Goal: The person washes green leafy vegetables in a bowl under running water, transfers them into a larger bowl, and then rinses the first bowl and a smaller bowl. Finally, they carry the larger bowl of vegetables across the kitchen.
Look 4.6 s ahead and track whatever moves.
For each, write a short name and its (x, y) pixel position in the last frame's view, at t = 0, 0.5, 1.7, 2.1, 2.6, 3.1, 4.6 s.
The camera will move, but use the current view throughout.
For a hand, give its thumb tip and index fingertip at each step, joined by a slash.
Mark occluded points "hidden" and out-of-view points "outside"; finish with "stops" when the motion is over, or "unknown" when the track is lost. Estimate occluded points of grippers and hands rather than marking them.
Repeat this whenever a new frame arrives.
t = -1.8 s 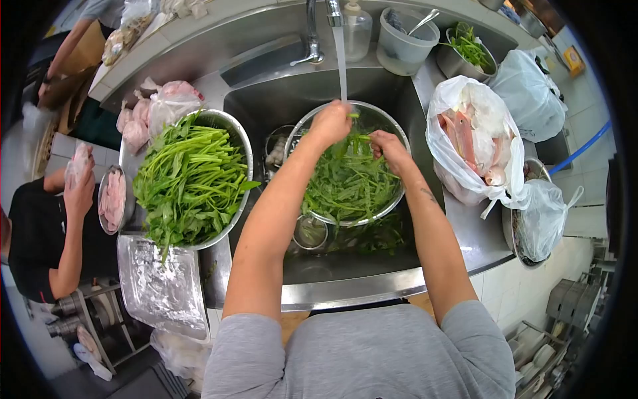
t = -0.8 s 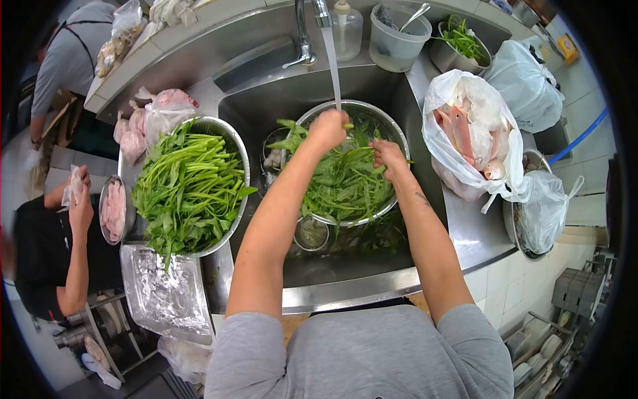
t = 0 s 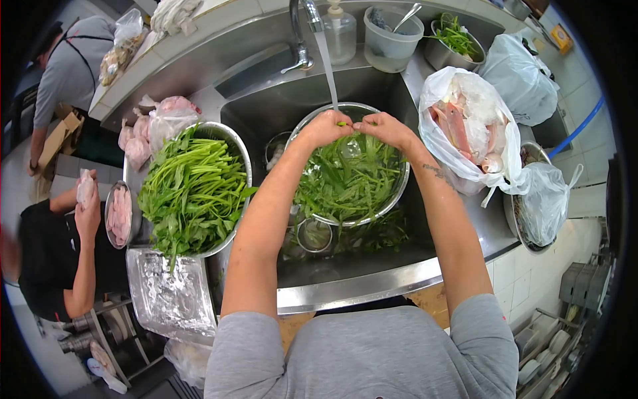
bunch of leafy green stalks: (341, 135) (340, 128) (315, 184) (371, 187) (319, 202) (143, 220) (190, 199)
left hand: (351, 131)/(349, 130) (346, 109)/(348, 113) (328, 195)/(324, 190) (374, 195)/(377, 187) (323, 180)/(321, 179) (165, 172)/(161, 159) (347, 116)/(349, 118)
right hand: (356, 128)/(367, 137) (366, 121)/(374, 135) (390, 164)/(390, 160) (394, 190)/(393, 183) (393, 230)/(394, 222) (377, 206)/(372, 194) (370, 124)/(364, 127)

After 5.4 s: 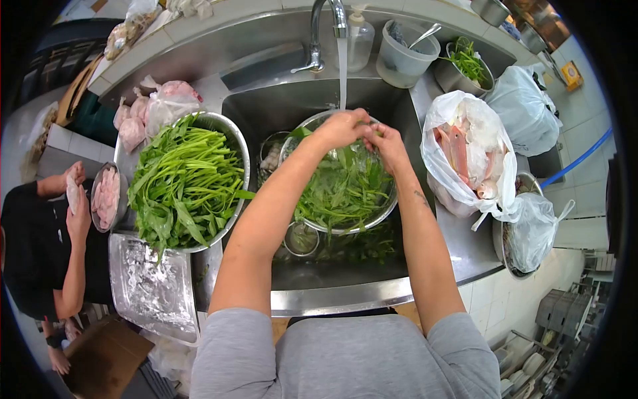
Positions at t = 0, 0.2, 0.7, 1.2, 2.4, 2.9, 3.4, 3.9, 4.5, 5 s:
bunch of leafy green stalks: (344, 142) (340, 131) (338, 133) (317, 132) (330, 139) (336, 140) (322, 157) (306, 183) (332, 131) (350, 127)
left hand: (367, 128)/(367, 118) (357, 113)/(355, 111) (348, 102)/(350, 103) (335, 124)/(334, 124) (351, 114)/(352, 114) (351, 113)/(348, 115) (341, 144)/(337, 136) (324, 186)/(326, 176) (335, 125)/(334, 123) (358, 128)/(355, 128)
right hand: (365, 130)/(364, 133) (371, 128)/(367, 129) (378, 175)/(380, 178) (401, 106)/(403, 126) (398, 213)/(398, 214) (351, 184)/(354, 166) (385, 174)/(384, 170) (362, 195)/(364, 191) (389, 118)/(385, 129) (383, 120)/(379, 134)

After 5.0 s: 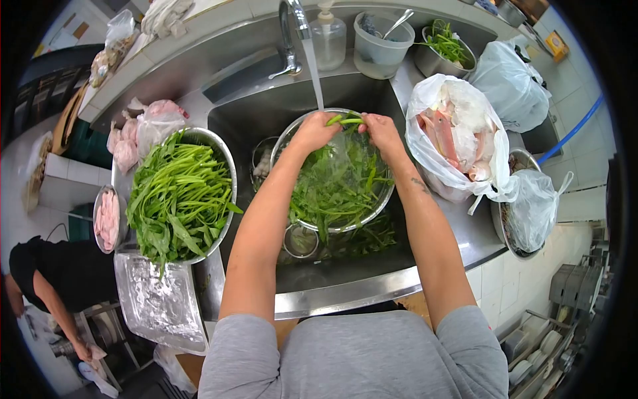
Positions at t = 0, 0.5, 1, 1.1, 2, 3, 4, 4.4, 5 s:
bunch of leafy green stalks: (331, 125) (292, 151) (299, 194) (287, 188) (317, 135) (282, 200) (298, 146) (288, 211) (298, 169)
loose pile of leafy greens: (334, 185) (334, 185) (337, 185) (333, 180) (335, 186) (334, 184) (334, 183) (331, 183) (338, 210)
left hand: (339, 125)/(337, 125) (322, 145)/(320, 137) (310, 198)/(314, 182) (301, 182)/(303, 168) (333, 116)/(329, 114) (297, 184)/(290, 179) (312, 129)/(307, 117) (301, 193)/(298, 188) (321, 166)/(321, 154)
right hand: (363, 114)/(361, 129) (386, 158)/(386, 151) (378, 166)/(374, 158) (377, 162)/(371, 146) (367, 196)/(371, 193) (360, 149)/(361, 148) (370, 170)/(370, 157) (334, 153)/(328, 148) (337, 159)/(337, 168)

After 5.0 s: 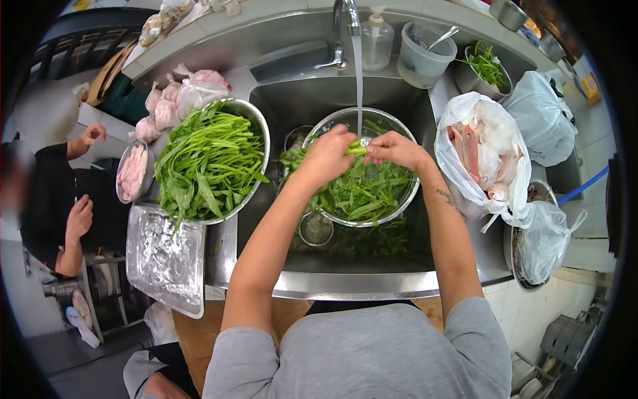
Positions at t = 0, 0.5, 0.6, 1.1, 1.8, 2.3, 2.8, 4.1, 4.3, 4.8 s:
bunch of leafy green stalks: (329, 155) (329, 170) (330, 177) (175, 178) (206, 159) (206, 159) (206, 159) hidden hidden hidden
bunch of leafy green stalks: hidden hidden hidden hidden hidden hidden hidden (364, 169) (362, 157) (361, 131)
loose pile of leafy greens: (364, 188) (364, 188) (364, 188) (364, 188) (351, 173) (358, 161) (357, 164) (349, 176) (358, 180) (358, 180)
left hand: (351, 154)/(353, 144) (348, 170)/(345, 164) (347, 175)/(345, 168) (183, 145)/(181, 142) (193, 164)/(197, 109) (336, 165)/(333, 142) (332, 162)/(334, 151) (355, 204)/(359, 195) (354, 216)/(360, 208) (357, 127)/(366, 129)
right hand: (367, 151)/(365, 161) (361, 156)/(362, 167) (360, 161)/(361, 171) (388, 220)/(390, 223) (349, 193)/(353, 181) (374, 159)/(386, 144) (380, 173)/(384, 165) (383, 175)/(383, 174) (402, 139)/(401, 141) (397, 122)/(393, 125)

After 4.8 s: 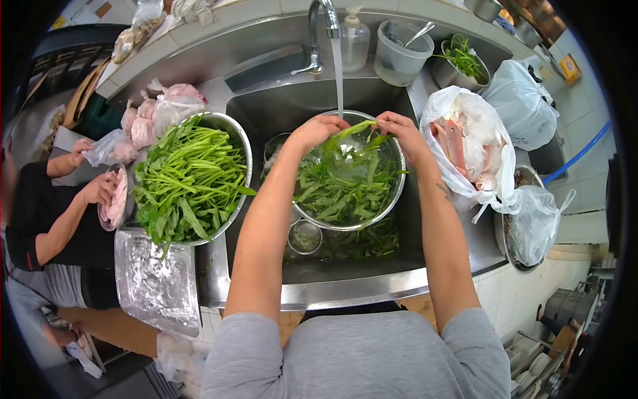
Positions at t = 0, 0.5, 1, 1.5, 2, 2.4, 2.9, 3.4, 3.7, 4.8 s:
bunch of leafy green stalks: (344, 135) (334, 142) (340, 137) (309, 194) (332, 183) (284, 242) (299, 237) (343, 183) (347, 191) (353, 209)
left hand: (340, 132)/(348, 132) (347, 132)/(346, 137) (365, 107)/(358, 106) (320, 190)/(318, 192) (349, 177)/(348, 166) (305, 227)/(303, 224) (314, 219)/(309, 219) (358, 178)/(361, 176) (361, 188)/(362, 188) (355, 211)/(355, 207)
right hand: (379, 123)/(376, 127) (367, 132)/(363, 131) (392, 225)/(393, 219) (363, 176)/(364, 174) (357, 164)/(355, 168) (374, 188)/(374, 182) (395, 159)/(391, 168) (397, 162)/(392, 172) (393, 173)/(389, 179) (382, 206)/(378, 210)

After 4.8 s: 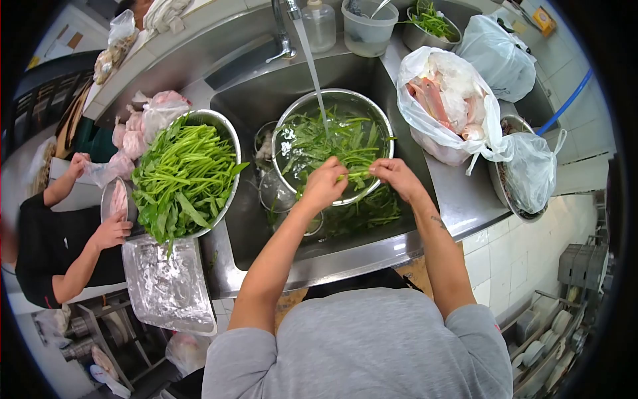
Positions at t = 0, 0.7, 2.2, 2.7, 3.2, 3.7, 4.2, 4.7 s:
bunch of leafy green stalks: (344, 178) (291, 221) (287, 152) (272, 179) (292, 147) (318, 95) (372, 112) (315, 103)
left hand: (346, 179)/(346, 175) (308, 215)/(308, 213) (300, 140)/(295, 129) (289, 166)/(284, 163) (318, 143)/(319, 139) (344, 77)/(342, 75) (381, 77)/(383, 79) (337, 68)/(333, 71)
right hand: (372, 170)/(370, 175) (365, 147)/(361, 139) (367, 108)/(371, 109) (374, 110)/(378, 111) (343, 98)/(348, 97) (355, 81)/(360, 83) (395, 91)/(399, 94) (383, 190)/(385, 183)

